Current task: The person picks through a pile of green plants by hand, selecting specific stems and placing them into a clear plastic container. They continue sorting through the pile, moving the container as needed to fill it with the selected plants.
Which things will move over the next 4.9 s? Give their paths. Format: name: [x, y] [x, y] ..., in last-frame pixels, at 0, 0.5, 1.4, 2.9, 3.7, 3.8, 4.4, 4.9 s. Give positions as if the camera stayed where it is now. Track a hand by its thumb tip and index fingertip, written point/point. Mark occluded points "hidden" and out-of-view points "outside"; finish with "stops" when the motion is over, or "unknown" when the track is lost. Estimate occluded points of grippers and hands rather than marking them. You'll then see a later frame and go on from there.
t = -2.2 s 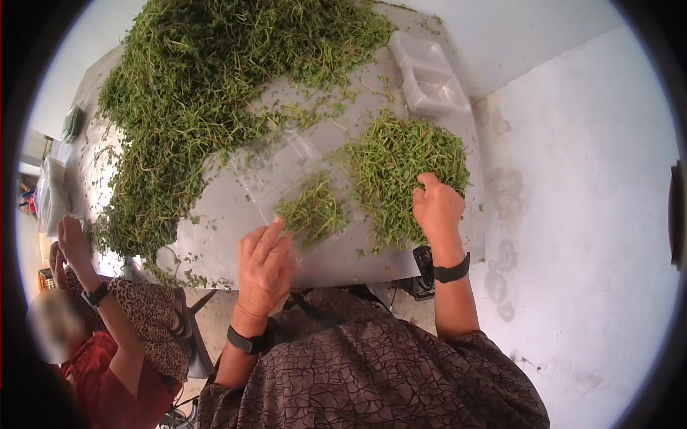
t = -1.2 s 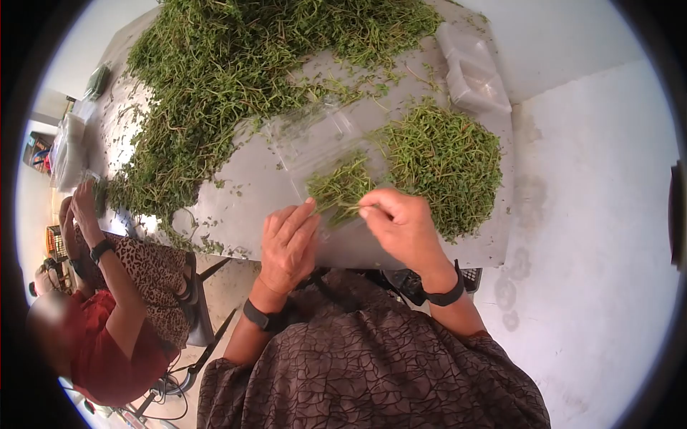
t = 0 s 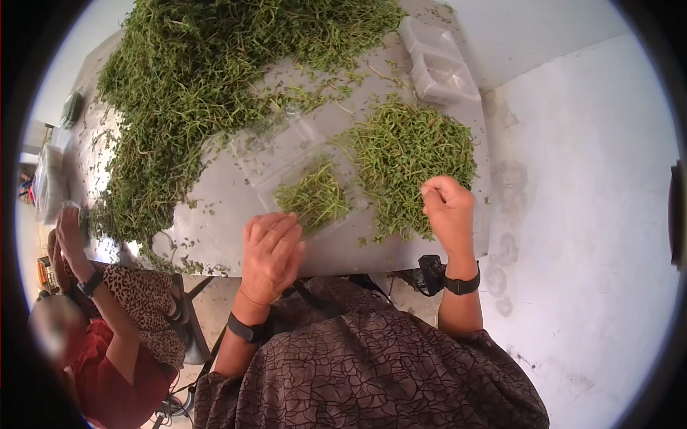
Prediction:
thin green plant stem: [425, 189] [307, 212] hidden hidden hidden hidden hidden hidden
thin green plant stem: hidden hidden hidden hidden hidden hidden [420, 199] [343, 199]
left hand: [297, 246]/[298, 229] [288, 245]/[292, 224] [305, 247]/[306, 231] [316, 241]/[299, 213] [330, 242]/[329, 209] [325, 243]/[326, 211] [312, 242]/[319, 219] [300, 248]/[302, 225]
right hand: [426, 189]/[423, 190] [321, 212]/[313, 212] [413, 172]/[417, 177] [372, 201]/[368, 199] [414, 195]/[419, 185] [418, 194]/[423, 187] [423, 198]/[420, 193] [352, 203]/[352, 194]

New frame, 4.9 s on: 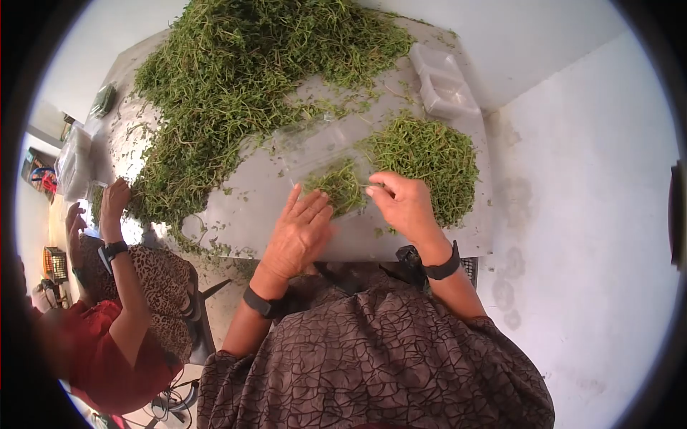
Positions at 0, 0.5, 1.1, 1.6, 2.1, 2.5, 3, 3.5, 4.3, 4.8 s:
left hand: [326, 230]/[329, 209] [346, 217]/[352, 191] [355, 215]/[352, 196] [356, 213]/[351, 194] [356, 214]/[351, 196] [356, 212]/[350, 194] [351, 216]/[351, 197] [324, 219]/[327, 200] [343, 211]/[340, 194] [335, 216]/[334, 200]
right hand: [373, 188]/[373, 182] [434, 188]/[434, 181] [430, 181]/[428, 172] [433, 176]/[433, 176] [434, 189]/[430, 179] [430, 188]/[430, 191] [404, 174]/[402, 176] [395, 181]/[391, 185] [448, 180]/[445, 181] [441, 173]/[445, 175]

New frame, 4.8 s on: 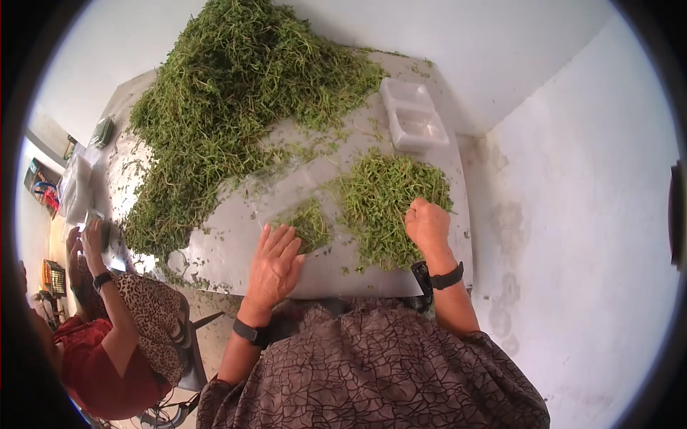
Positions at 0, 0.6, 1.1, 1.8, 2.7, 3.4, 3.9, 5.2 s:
reddish-brown plant stem: hidden hidden hidden hidden [392, 219] [344, 223] [318, 240] [318, 240]
left hand: [299, 257]/[298, 241] [285, 256]/[280, 231] [278, 257]/[263, 225] [299, 270]/[286, 245] [293, 277]/[292, 255] [297, 280]/[297, 263] stops
right hand: [409, 209]/[414, 211] [409, 209]/[414, 208] [402, 219]/[407, 217] [403, 220]/[408, 223] [395, 217]/[395, 219] [349, 222]/[350, 226] [336, 223]/[336, 219] [351, 222]/[351, 216]

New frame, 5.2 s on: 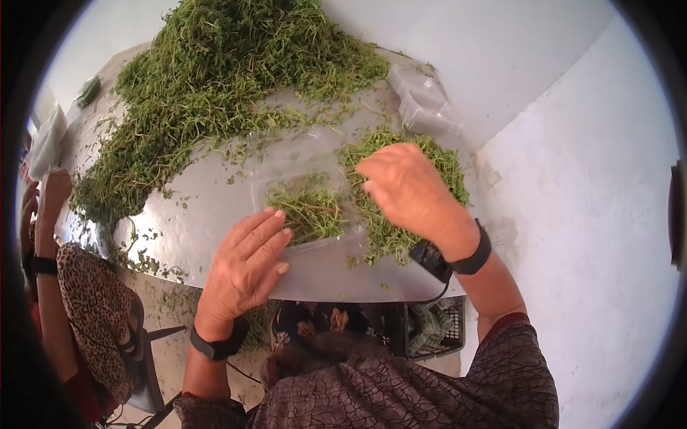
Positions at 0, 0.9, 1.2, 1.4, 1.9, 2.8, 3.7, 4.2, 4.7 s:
thin green plant stem: hidden hidden hidden hidden hidden [364, 170] [331, 182] hidden hidden
right hand: [368, 187]/[368, 179] [414, 215]/[413, 216] [411, 219]/[407, 216] [412, 215]/[409, 213] [410, 217]/[405, 214] [368, 179]/[364, 169] [339, 187]/[343, 183] [360, 202]/[351, 181] [359, 201]/[352, 192]

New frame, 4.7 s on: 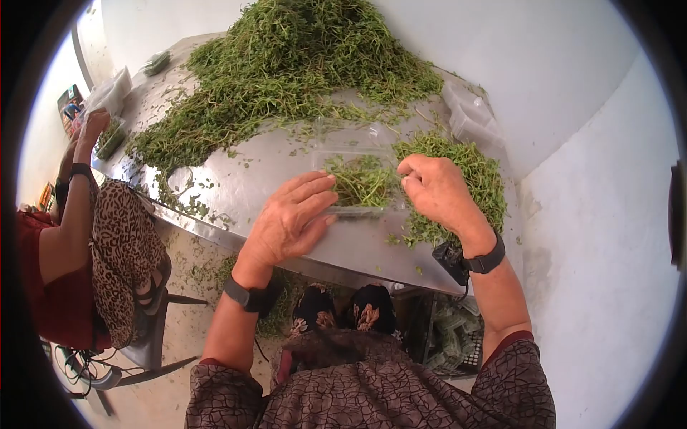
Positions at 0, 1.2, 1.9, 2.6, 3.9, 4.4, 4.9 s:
left hand: [326, 219]/[333, 198] [329, 219]/[332, 198] [330, 219]/[331, 192] [333, 217]/[332, 185] [338, 217]/[327, 176] [341, 220]/[329, 178] [338, 221]/[331, 183]
right hand: [407, 183]/[402, 175] [393, 194]/[374, 186] [388, 189]/[375, 184] [395, 233]/[397, 203] [397, 255]/[402, 232] [396, 256]/[399, 238] [451, 224]/[451, 210]

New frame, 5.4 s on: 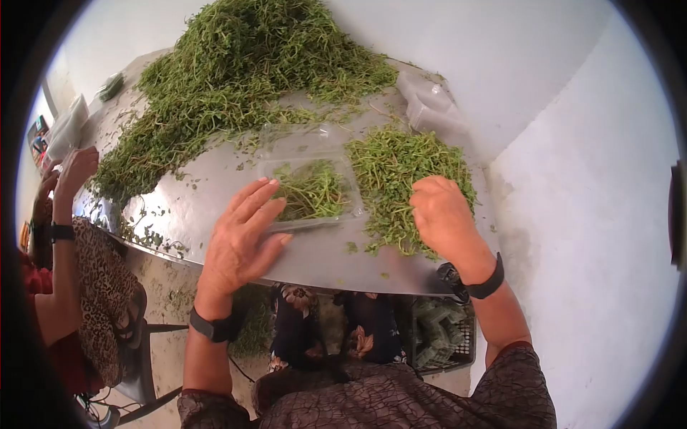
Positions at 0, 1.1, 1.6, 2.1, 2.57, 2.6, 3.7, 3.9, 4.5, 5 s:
leafy brownish plant stem: hidden [326, 142] [301, 192] hidden hidden hidden hidden hidden hidden hidden
left hand: [281, 237]/[279, 204] [282, 238]/[278, 209] [281, 239]/[266, 185] [289, 240]/[277, 195] [282, 240]/[280, 211] [282, 240]/[280, 211] [285, 240]/[278, 205] [280, 238]/[271, 204] [282, 241]/[275, 209] [317, 241]/[305, 196]
right hand: [419, 210]/[417, 209] [335, 151]/[333, 152] [311, 195]/[311, 184] [316, 226]/[312, 204] [308, 224]/[300, 193] [307, 226]/[299, 195] [302, 241]/[292, 211] [303, 240]/[294, 211] [359, 239]/[358, 209] [371, 259]/[374, 237]

